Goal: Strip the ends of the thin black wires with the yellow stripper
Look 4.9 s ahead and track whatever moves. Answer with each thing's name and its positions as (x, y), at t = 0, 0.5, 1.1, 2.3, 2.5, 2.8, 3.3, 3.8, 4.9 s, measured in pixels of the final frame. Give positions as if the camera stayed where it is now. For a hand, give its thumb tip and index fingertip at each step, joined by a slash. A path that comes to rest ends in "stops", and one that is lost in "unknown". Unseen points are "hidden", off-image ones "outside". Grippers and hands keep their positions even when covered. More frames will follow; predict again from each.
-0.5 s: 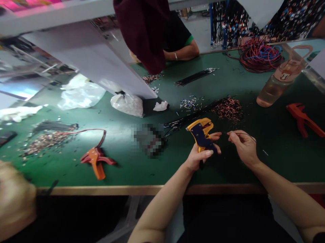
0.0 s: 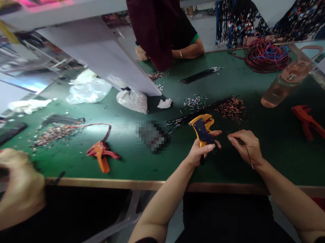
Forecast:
yellow and blue wire stripper: (203, 130) (212, 135) (209, 135) (210, 125) (207, 126) (204, 126) (220, 136) (221, 139) (209, 129)
thin black wire: (245, 146) (244, 154) (241, 154) (239, 152) (239, 150) (246, 143) (262, 130) (257, 130) (247, 137)
left hand: (214, 147)/(218, 134) (223, 153)/(225, 140) (225, 148)/(220, 151) (216, 144)/(224, 135) (214, 141)/(221, 135) (216, 147)/(218, 134) (220, 154)/(227, 145) (221, 155)/(228, 149) (215, 149)/(221, 137)
right hand: (229, 136)/(227, 140) (227, 141)/(223, 146) (224, 142)/(223, 147) (217, 151)/(218, 156) (216, 154)/(215, 155) (226, 142)/(223, 147) (249, 124)/(241, 131) (246, 123)/(238, 134) (231, 132)/(228, 137)

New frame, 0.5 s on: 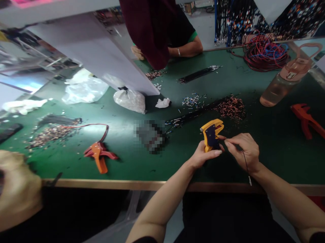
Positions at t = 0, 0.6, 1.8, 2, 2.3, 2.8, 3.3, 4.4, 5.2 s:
yellow and blue wire stripper: (211, 135) (208, 135) (209, 124) (205, 126) (203, 125) (219, 135) (219, 138) (207, 128) (215, 133)
thin black wire: (243, 153) (240, 153) (238, 152) (238, 150) (245, 142) (261, 129) (256, 129) (246, 136) (250, 140)
left hand: (222, 152)/(224, 139) (224, 147)/(219, 150) (215, 144)/(223, 134) (213, 141)/(220, 134) (215, 146)/(217, 133) (218, 154)/(226, 145) (220, 154)/(227, 148) (214, 148)/(220, 136) (220, 152)/(225, 145)
right hand: (226, 141)/(222, 146) (223, 142)/(222, 146) (216, 151)/(217, 156) (215, 154)/(214, 155) (225, 142)/(222, 146) (248, 123)/(240, 131) (245, 122)/(237, 134) (230, 132)/(227, 137) (230, 134)/(228, 141)

